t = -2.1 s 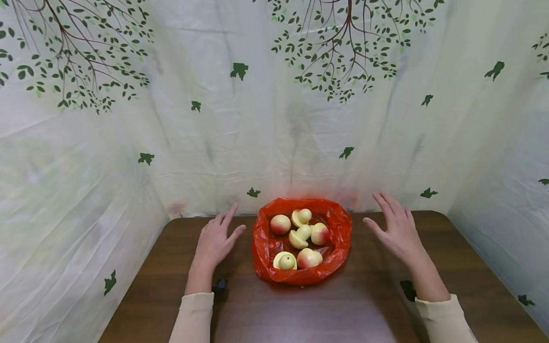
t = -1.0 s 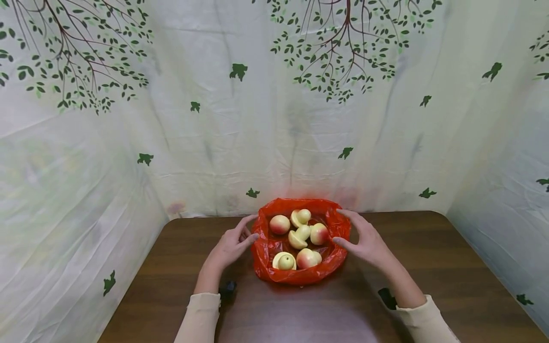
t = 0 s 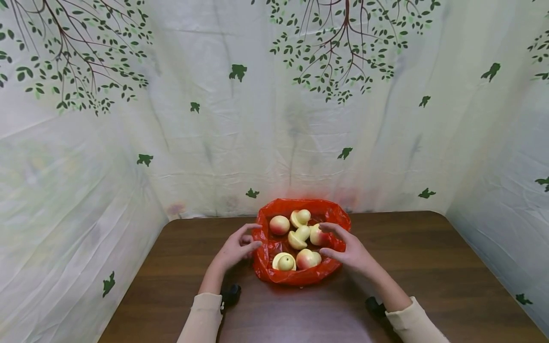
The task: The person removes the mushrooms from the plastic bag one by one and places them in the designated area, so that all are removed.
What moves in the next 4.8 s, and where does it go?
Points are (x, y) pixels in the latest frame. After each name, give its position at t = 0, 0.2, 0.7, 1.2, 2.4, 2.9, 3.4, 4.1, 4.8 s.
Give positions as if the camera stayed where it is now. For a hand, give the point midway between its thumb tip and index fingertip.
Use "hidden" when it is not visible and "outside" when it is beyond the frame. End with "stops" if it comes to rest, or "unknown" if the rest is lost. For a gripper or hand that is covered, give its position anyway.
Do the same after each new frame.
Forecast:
cream mushroom with pink cap: (308, 259) (308, 259) (308, 259) (308, 259) (307, 258) (307, 257) (307, 254) (315, 245) (328, 233)
right hand: (312, 237) (309, 242) (303, 250) (302, 255) (300, 259) (300, 258) (302, 254) (309, 244) (323, 231)

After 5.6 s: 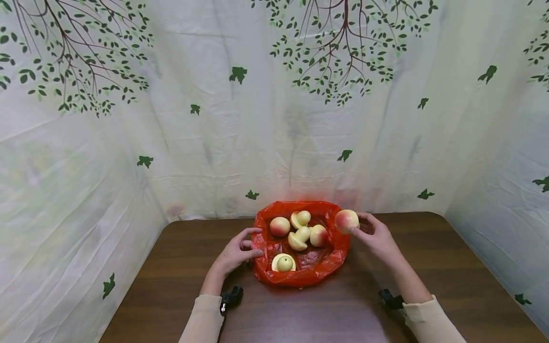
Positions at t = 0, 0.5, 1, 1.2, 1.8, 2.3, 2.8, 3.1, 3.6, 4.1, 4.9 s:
cream mushroom with pink cap: (347, 221) (355, 218) (364, 213) (366, 213) (362, 212) (360, 210) (359, 211) (357, 212) (357, 213) (357, 214) (365, 221)
right hand: (343, 221) (352, 217) (361, 212) (363, 212) (360, 211) (358, 209) (357, 210) (355, 211) (355, 212) (353, 212) (359, 208)

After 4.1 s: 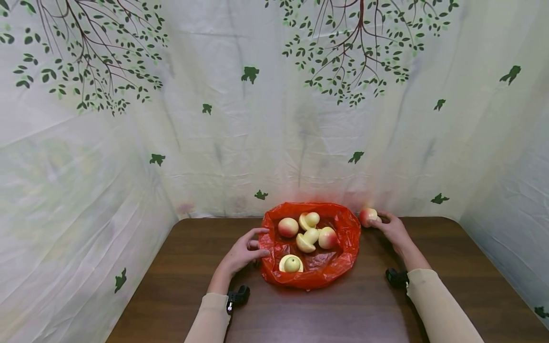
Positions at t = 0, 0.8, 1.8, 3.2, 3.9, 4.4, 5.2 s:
right hand: (364, 215) (370, 211) (374, 197) (336, 212) (327, 219) (322, 224) (319, 230)

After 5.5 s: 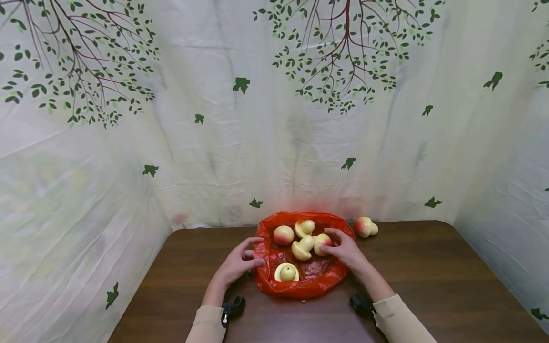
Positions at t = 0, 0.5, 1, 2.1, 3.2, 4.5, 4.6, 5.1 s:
cream mushroom with pink cap: (323, 244) (323, 245) (322, 245) (325, 235) (344, 220) (375, 214) (377, 214) (383, 216)
right hand: (314, 238) (314, 241) (314, 241) (319, 230) (338, 216) (369, 210) (371, 210) (377, 213)

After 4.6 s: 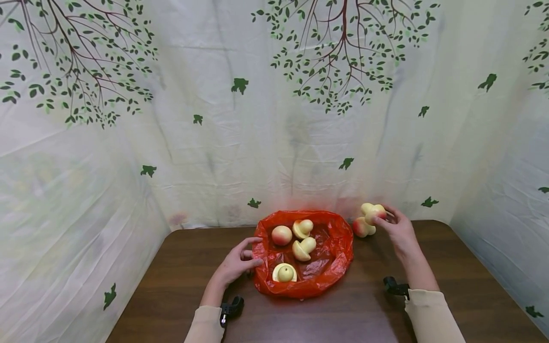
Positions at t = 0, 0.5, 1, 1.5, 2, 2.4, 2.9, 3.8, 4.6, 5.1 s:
cream mushroom with pink cap: (374, 213) (380, 216) (383, 220) (385, 224) (385, 227) stops
right hand: (368, 210) (374, 212) (378, 217) (381, 222) (382, 225) (380, 226) (381, 225) (383, 224) (380, 208) (368, 200)

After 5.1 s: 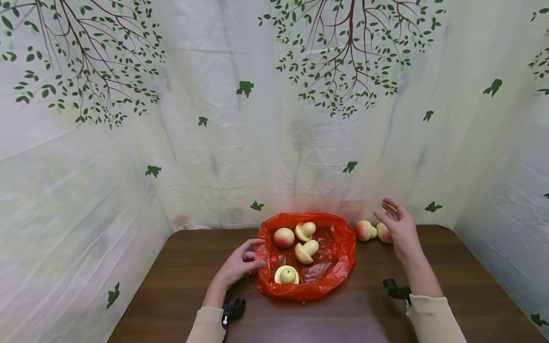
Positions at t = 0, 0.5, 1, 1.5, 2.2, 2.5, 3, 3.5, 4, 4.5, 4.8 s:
right hand: (372, 204) (360, 204) (345, 208) (330, 215) (318, 223) (313, 228) (307, 234) (304, 239) (301, 244) stops

